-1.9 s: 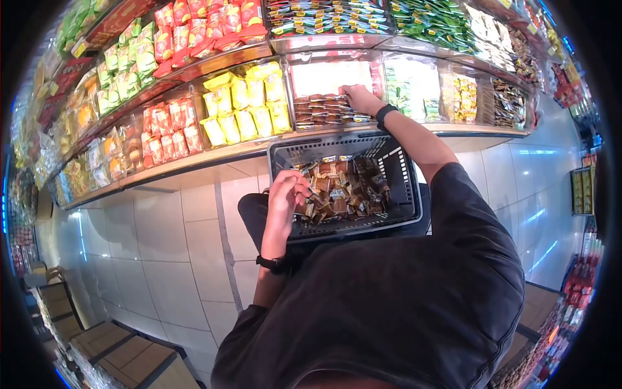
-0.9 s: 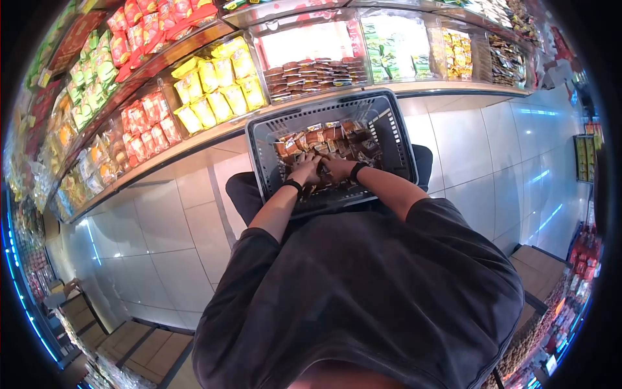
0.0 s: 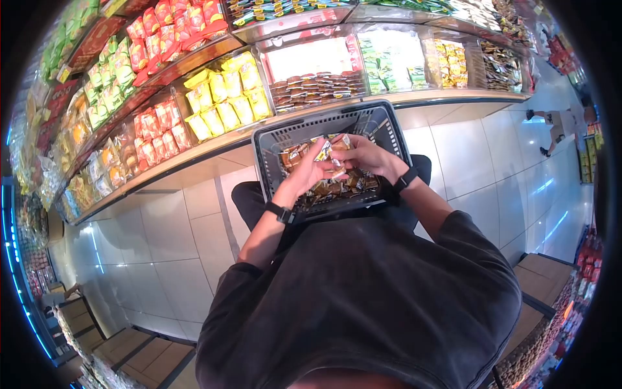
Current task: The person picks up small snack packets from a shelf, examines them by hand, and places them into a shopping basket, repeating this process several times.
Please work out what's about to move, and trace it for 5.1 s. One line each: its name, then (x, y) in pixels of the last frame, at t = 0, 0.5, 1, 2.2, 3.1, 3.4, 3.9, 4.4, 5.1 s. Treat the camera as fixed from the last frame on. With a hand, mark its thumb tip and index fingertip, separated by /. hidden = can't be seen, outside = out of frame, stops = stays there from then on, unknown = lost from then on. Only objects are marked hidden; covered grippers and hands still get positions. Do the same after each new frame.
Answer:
bunch of brown snack packets: (328, 158) (317, 168) (296, 166) (291, 149) (305, 154) (287, 163) (274, 168) (273, 177) (272, 174)
brown snack packet: hidden (338, 141) (328, 151) (333, 167) (336, 154) (324, 167) (310, 181) (343, 66) (336, 76)
left hand: (321, 139)/(337, 142) (317, 154)/(336, 155) (311, 154)/(314, 145) (313, 151)/(306, 137) (334, 162)/(326, 148) (298, 151)/(306, 147) (295, 166)/(295, 150) (279, 166)/(284, 157) (269, 166)/(282, 151)
right hand: (334, 153)/(332, 149) (347, 136)/(340, 144) (339, 153)/(332, 154) (338, 164)/(340, 175) (338, 160)/(334, 150) (342, 166)/(346, 159) (340, 186)/(327, 176) (349, 63)/(346, 59) (341, 71)/(333, 68)

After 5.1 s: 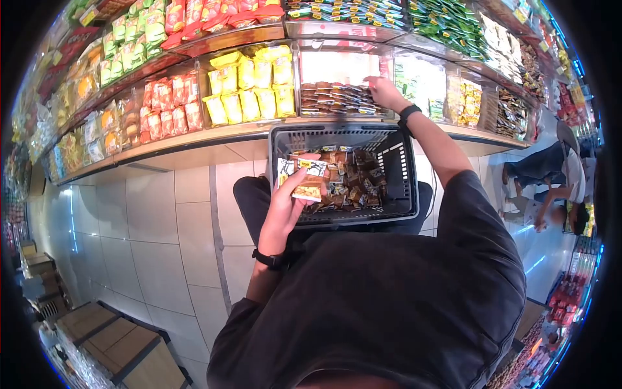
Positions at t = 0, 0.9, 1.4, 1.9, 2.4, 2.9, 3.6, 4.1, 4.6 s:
bunch of brown snack packets: (302, 178) (317, 190) (308, 202) (291, 241) (295, 217) (288, 187) (286, 182) (289, 185) (275, 193)
brown snack packet: hidden (343, 187) (340, 188) (344, 201) (348, 210) (380, 80) (370, 88) (360, 90) hidden
left hand: (303, 169)/(316, 156) (327, 185)/(329, 192) (335, 204)/(326, 200) (325, 219)/(323, 214) (328, 224)/(321, 213) (306, 182)/(311, 191) (304, 178)/(307, 185) (305, 181)/(310, 189) (264, 174)/(284, 177)
right hand: (372, 89)/(364, 84) (352, 180)/(354, 182) (342, 180)/(339, 187) (366, 197)/(375, 197) (371, 198)/(379, 203) (383, 78)/(388, 75) (376, 93)/(369, 85) (367, 99)/(357, 83) (317, 200)/(309, 173)

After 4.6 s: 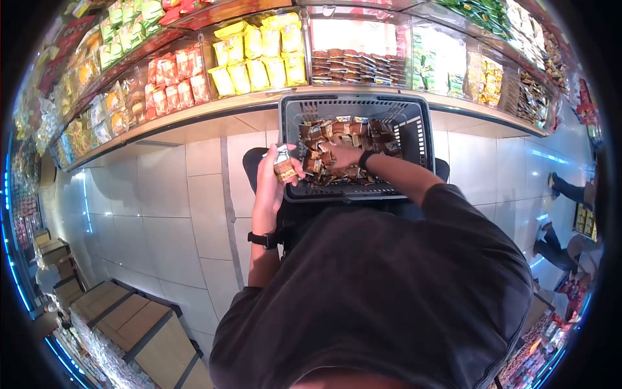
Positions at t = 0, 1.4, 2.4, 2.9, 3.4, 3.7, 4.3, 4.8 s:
bunch of brown snack packets: (284, 165) (346, 162) (342, 159) (335, 156) (326, 158) (328, 156) (324, 167) (286, 154)
brown snack packet: hidden hidden (367, 155) (361, 152) (364, 151) (371, 164) (369, 166) (346, 56)
left hand: (271, 145)/(293, 148) (341, 144)/(348, 135) (355, 158)/(350, 136) (349, 153)/(341, 135) (344, 151)/(333, 133) (350, 167)/(339, 133) (355, 189)/(333, 144) (296, 147)/(286, 130)
right hand: (329, 172)/(322, 144) (349, 152)/(346, 130) (375, 143)/(365, 140) (374, 140)/(359, 136) (383, 151)/(388, 147) (400, 162)/(407, 164) (393, 152)/(402, 152) (357, 62)/(354, 52)

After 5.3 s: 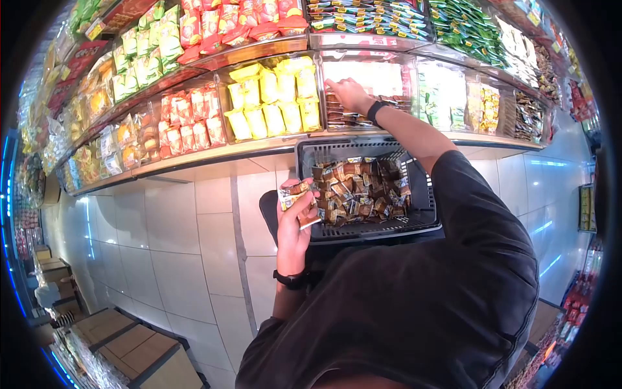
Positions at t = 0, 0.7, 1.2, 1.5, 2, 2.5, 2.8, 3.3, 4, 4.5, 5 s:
bunch of brown snack packets: (299, 201) (309, 203) (330, 195) (311, 194) (350, 220) (362, 240) (356, 237) (346, 217) (316, 210) (323, 205) (354, 202)
brown snack packet: hidden hidden (346, 205) (359, 202) (384, 205) (396, 217) (389, 215) (375, 175) (345, 94) (340, 96) hidden
left hand: (309, 196)/(296, 181) (310, 191)/(306, 176) (342, 182)/(330, 171) (319, 180)/(312, 177) (363, 209)/(362, 206) (381, 233)/(383, 229) (371, 230)/(379, 223) (339, 196)/(348, 207) (305, 193)/(317, 198) (311, 193)/(329, 189) (358, 192)/(364, 179)
right hand: (337, 92)/(330, 84) (344, 93)/(340, 83) (350, 211)/(349, 213) (372, 211)/(375, 212) (397, 191)/(397, 196) (404, 197)/(403, 197) (401, 200)/(390, 187) (380, 183)/(373, 171) (351, 94)/(345, 93) (347, 94)/(342, 85) (373, 202)/(368, 191)

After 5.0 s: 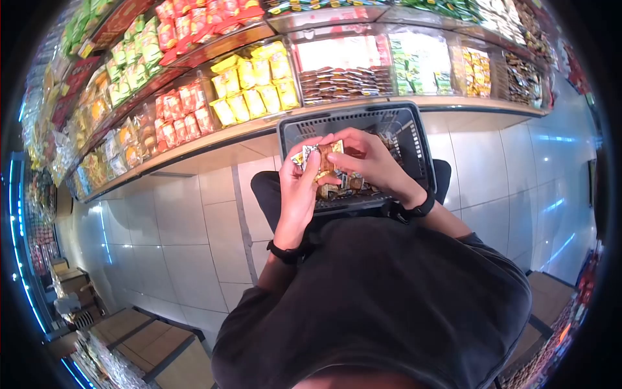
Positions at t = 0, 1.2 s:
bunch of brown snack packets: (312, 160) (293, 156)
left hand: (313, 150)/(321, 138) (307, 145)/(301, 139)
right hand: (330, 159)/(327, 149) (352, 182)/(356, 181)

